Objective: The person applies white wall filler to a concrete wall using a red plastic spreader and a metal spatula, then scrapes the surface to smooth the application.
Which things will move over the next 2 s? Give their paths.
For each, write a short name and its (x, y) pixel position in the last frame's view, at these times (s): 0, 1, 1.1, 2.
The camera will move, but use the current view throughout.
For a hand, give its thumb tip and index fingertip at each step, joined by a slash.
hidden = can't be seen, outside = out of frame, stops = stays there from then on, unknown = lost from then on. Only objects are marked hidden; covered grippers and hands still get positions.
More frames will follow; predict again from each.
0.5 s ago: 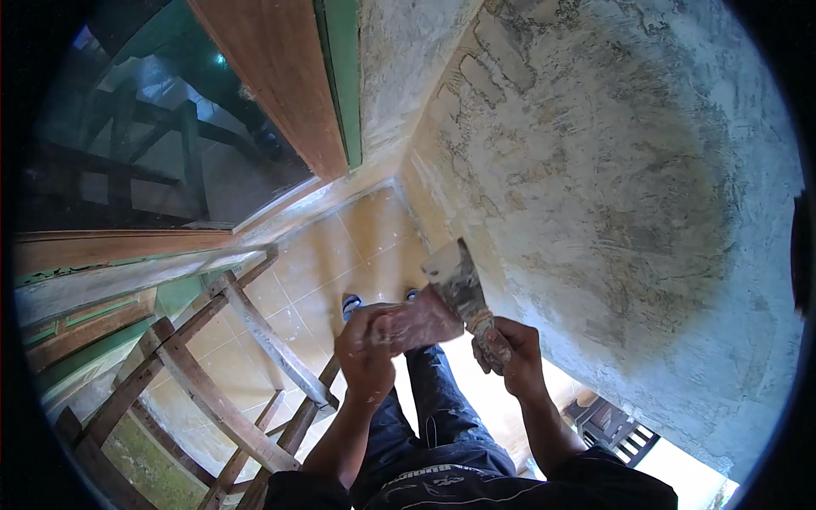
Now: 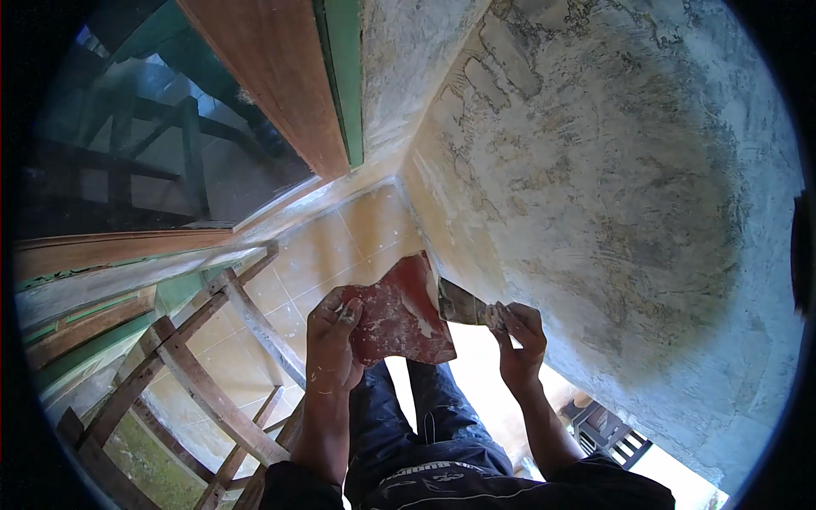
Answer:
red plastic spreader: (399, 314) (407, 308) (405, 308) (403, 194)
metal spatula: (479, 311) (465, 288) (462, 288) (492, 351)
left hand: (358, 300)/(368, 293) (378, 294)/(378, 281) (375, 294)/(375, 281) (373, 200)/(381, 192)
right hand: (497, 328)/(500, 307) (483, 313)/(472, 301) (476, 319)/(471, 299) (495, 373)/(499, 352)

